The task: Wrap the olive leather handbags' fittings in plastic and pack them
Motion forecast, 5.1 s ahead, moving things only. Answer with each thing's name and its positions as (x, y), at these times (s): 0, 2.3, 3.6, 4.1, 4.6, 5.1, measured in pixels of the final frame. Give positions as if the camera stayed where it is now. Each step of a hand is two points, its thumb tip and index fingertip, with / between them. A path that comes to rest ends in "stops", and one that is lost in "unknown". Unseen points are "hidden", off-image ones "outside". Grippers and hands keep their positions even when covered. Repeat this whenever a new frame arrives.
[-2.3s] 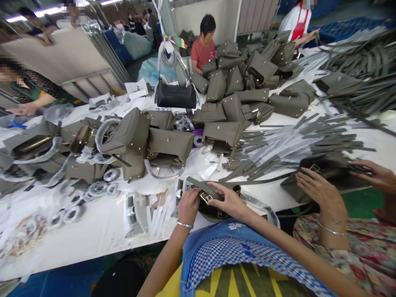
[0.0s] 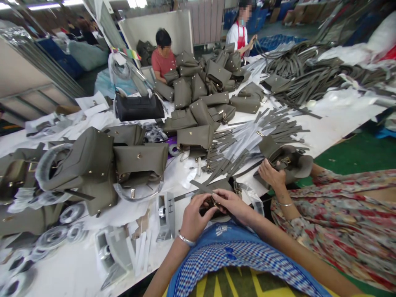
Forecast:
olive leather handbag: (215, 202) (226, 206) (224, 205) (223, 204) stops
plastic-wrapped olive strap: (249, 194) (267, 158) (253, 187) (256, 188) (240, 202) (243, 200)
left hand: (215, 208)/(212, 195) (226, 199)/(224, 197) (225, 195)/(227, 188) (223, 195)/(224, 188) (226, 207)/(222, 196) (216, 203)/(213, 194)
right hand: (213, 195)/(211, 197) (254, 164)/(229, 161) (239, 187)/(233, 186) (238, 190)/(232, 188) (237, 183)/(233, 182) (281, 160)/(264, 159)

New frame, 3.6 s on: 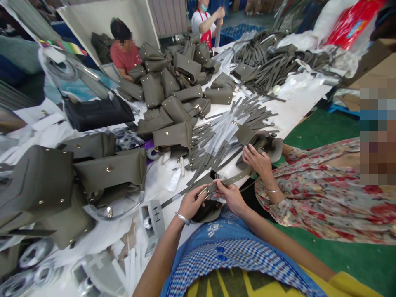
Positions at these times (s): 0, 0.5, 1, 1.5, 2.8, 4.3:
olive leather handbag: (207, 203) (206, 202) (206, 201) (204, 202) (204, 199) (198, 200)
plastic-wrapped olive strap: (232, 179) (235, 180) (220, 198) (222, 196) (218, 182) (217, 183)
left hand: (206, 193)/(209, 185) (205, 193)/(206, 185) (209, 205)/(204, 194) (199, 203)/(195, 194) (202, 206)/(199, 199) (193, 208)/(189, 196)
right hand: (219, 183)/(213, 182) (218, 185)/(213, 184) (215, 180)/(212, 179) (249, 150)/(236, 151) (208, 205)/(201, 196) (197, 197)/(200, 202)

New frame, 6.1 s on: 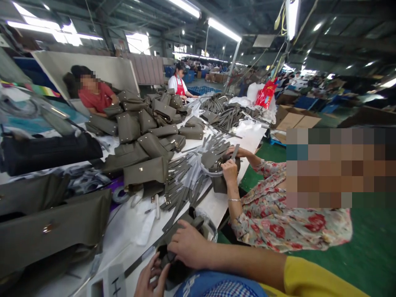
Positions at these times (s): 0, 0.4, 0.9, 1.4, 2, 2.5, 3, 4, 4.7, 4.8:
plastic-wrapped olive strap: (207, 224) (206, 224) (201, 222) (198, 231) (186, 210) (188, 207) (189, 204) (191, 207) stops
left hand: (166, 268)/(157, 256) (143, 284)/(139, 277) (124, 294)/(122, 279) (176, 261)/(177, 251) (173, 247)/(174, 239) (174, 247)/(176, 240) (176, 243)/(178, 243) (177, 238)/(178, 239) (175, 237)/(180, 229) (175, 238)/(180, 231)
right hand: (175, 261)/(173, 252) (176, 253)/(174, 250) (165, 259)/(158, 265) (202, 241)/(204, 256) (173, 221)/(169, 225) (175, 225)/(169, 227) (180, 214)/(172, 221) (179, 246)/(173, 242) (181, 241)/(176, 239) (181, 241)/(176, 237)

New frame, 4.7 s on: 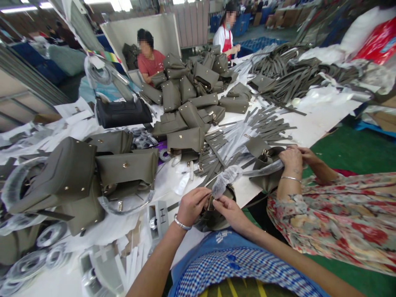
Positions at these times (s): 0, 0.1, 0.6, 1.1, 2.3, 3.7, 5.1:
olive leather handbag: (216, 211) (216, 211) (218, 207) (219, 207) (232, 226) (227, 233) (218, 232)
plastic-wrapped olive strap: (225, 178) (226, 178) (222, 183) (219, 185) (213, 199) (201, 210) (171, 221)
left hand: (208, 196)/(213, 192) (208, 197)/(213, 194) (202, 209)/(206, 206) (201, 217)/(204, 215) (213, 195)/(203, 210) (227, 214)/(225, 218) (216, 235)/(213, 229)
right hand: (214, 201)/(208, 199) (214, 202)/(208, 197) (208, 220)/(202, 210) (206, 223)/(201, 216) (238, 210)/(236, 209) (237, 220)/(236, 222) (189, 170)/(193, 171)

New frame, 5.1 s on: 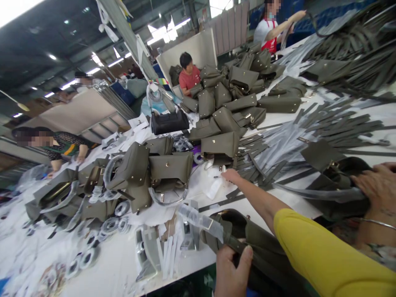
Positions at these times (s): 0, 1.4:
olive leather handbag: (251, 247) (257, 259)
plastic-wrapped olive strap: (201, 221) (219, 221)
small white stick-shaped tool: (224, 175) (325, 282)
left hand: (248, 250)/(246, 243) (283, 247)/(281, 258)
right hand: (221, 175)/(225, 177) (308, 273)/(302, 264)

